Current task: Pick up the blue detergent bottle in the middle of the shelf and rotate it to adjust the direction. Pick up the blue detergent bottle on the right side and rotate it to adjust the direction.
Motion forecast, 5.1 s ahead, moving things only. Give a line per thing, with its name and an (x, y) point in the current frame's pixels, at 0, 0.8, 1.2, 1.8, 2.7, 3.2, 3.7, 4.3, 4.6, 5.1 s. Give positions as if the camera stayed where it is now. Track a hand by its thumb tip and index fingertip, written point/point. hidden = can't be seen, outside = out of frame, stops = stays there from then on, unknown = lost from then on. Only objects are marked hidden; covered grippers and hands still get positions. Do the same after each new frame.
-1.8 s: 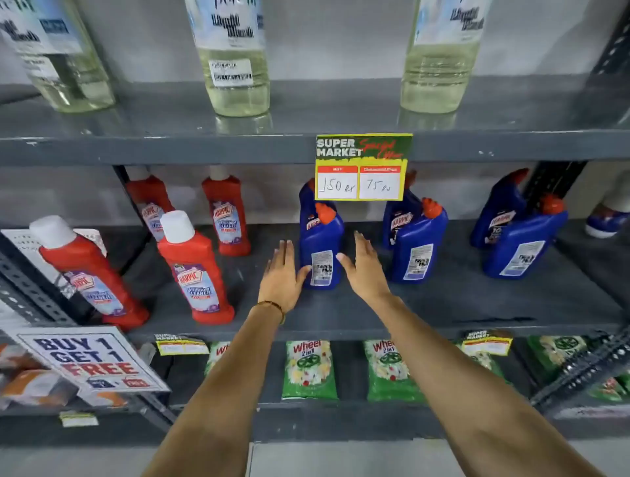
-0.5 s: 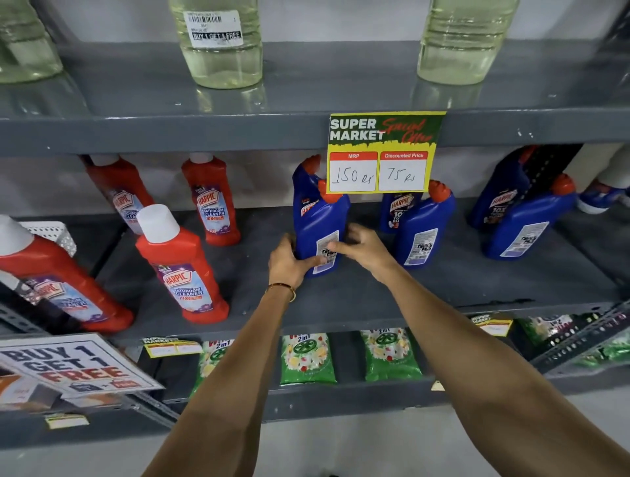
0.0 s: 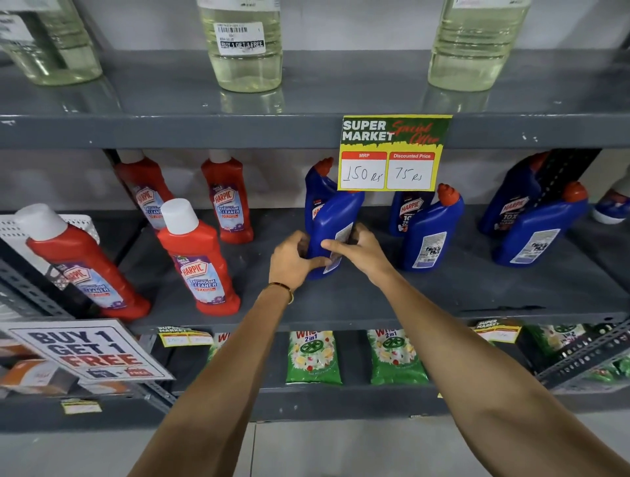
blue detergent bottle with red cap: (333, 231) (330, 235) (326, 234) (326, 247) stops
blue detergent bottle with red cap: (431, 232) (431, 232) (431, 232) (431, 232) (431, 232) (431, 232) (433, 232) (452, 230) (462, 225) (453, 239)
left hand: (331, 259)/(312, 246) (319, 250)/(331, 256) (329, 268)/(318, 254) (327, 280)/(312, 258) (359, 293)/(339, 288) (423, 262)/(395, 254) (425, 260)/(405, 244) (443, 260)/(425, 250) (451, 256)/(428, 251) (429, 264)/(422, 248)
right hand: (322, 243)/(333, 225) (332, 236)/(329, 222) (328, 241)/(327, 228) (339, 255)/(337, 232) (411, 270)/(425, 264) (447, 251)/(458, 233) (436, 244)/(434, 233) (457, 242)/(451, 228) (444, 246)/(449, 217) (447, 256)/(443, 221)

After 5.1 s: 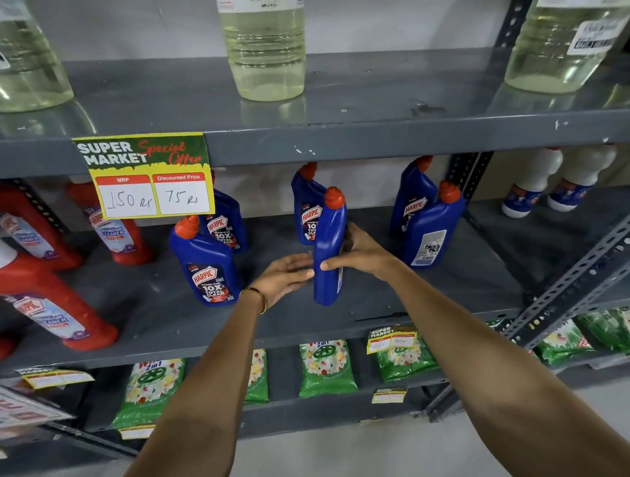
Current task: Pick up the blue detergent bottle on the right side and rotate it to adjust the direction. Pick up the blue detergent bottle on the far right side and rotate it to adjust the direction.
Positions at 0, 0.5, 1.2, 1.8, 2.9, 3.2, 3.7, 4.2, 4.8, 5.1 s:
blue detergent bottle with red cap: (433, 229) (433, 229) (433, 229) (433, 229) (427, 230) (426, 230) (439, 222) (454, 223) (448, 228) (437, 232)
left hand: (312, 276)/(313, 259) (325, 273)/(331, 262) (332, 272)/(309, 262) (326, 279)/(304, 275) (427, 259)/(407, 247) (427, 259)/(405, 241) (446, 251)/(422, 239) (447, 251)/(437, 239) (436, 256)/(439, 256) (437, 261)/(413, 257)
right hand: (320, 268)/(325, 231) (326, 266)/(320, 231) (344, 250)/(341, 221) (350, 260)/(356, 232) (438, 247)/(441, 229) (436, 245)/(432, 229) (453, 231)/(447, 213) (450, 235)/(449, 213) (459, 234)/(449, 212) (459, 238)/(450, 213)

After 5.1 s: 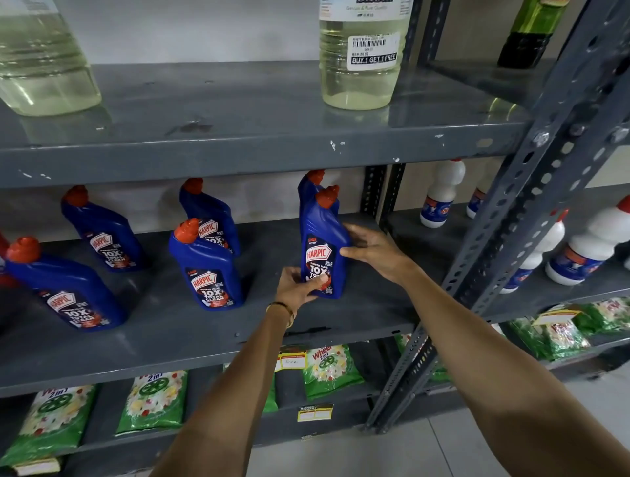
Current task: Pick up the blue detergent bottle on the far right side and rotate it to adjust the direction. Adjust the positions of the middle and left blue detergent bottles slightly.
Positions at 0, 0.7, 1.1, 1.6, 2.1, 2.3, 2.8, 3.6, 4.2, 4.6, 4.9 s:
blue detergent bottle with red cap: (325, 247) (327, 250) (327, 250) (329, 254) (337, 274) stops
left hand: (326, 277)/(307, 272) (326, 283)/(310, 272) (324, 285)/(312, 275) (325, 290)/(312, 280) (333, 313)/(316, 299) (333, 315)/(316, 299) (333, 316)/(316, 299) (291, 326)/(277, 305) (196, 320)/(185, 304) (205, 304)/(198, 295) (204, 301)/(201, 292)
right hand: (339, 254)/(336, 227) (346, 259)/(343, 234) (339, 291)/(340, 270) (338, 288)/(339, 275) (346, 310)/(346, 296) (346, 311)/(347, 297) (345, 312)/(347, 296) (345, 320)/(357, 310) (238, 325)/(259, 310) (226, 303)/(246, 285) (227, 301)/(234, 287)

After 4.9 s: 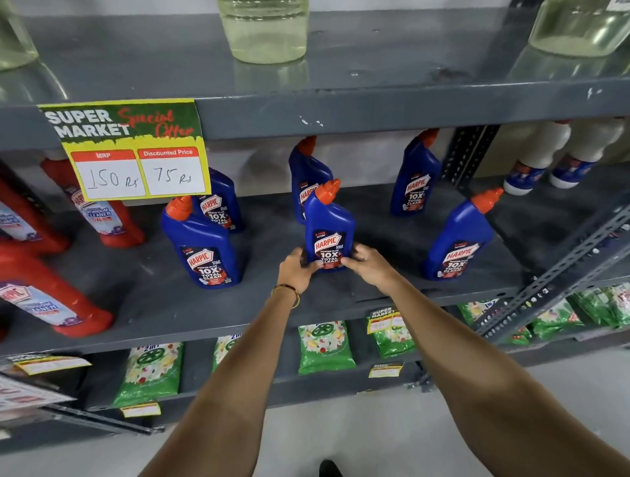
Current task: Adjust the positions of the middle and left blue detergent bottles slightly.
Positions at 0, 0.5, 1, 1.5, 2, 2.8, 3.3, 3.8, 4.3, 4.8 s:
blue detergent bottle with red cap: (202, 248) (202, 248) (202, 248) (202, 248) (202, 248) (202, 248) (203, 247) (202, 257) (201, 271) (202, 270)
blue detergent bottle with red cap: (330, 231) (327, 249) (330, 255) stops
left hand: (322, 262)/(312, 254) (319, 280)/(305, 268) (320, 286)/(307, 272) (321, 287)/(306, 273) (306, 293)/(288, 277) (190, 303)/(177, 290) (199, 283)/(188, 268) (201, 292)/(195, 281) (198, 304)/(192, 295) (198, 303)/(192, 294)
right hand: (340, 262)/(340, 249) (343, 276)/(343, 265) (346, 281)/(347, 273) (347, 282)/(348, 270) (344, 297)/(358, 274) (243, 299)/(256, 291) (222, 280)/(241, 261) (226, 287)/(235, 273) (228, 300)/(238, 289) (230, 299)/(242, 287)

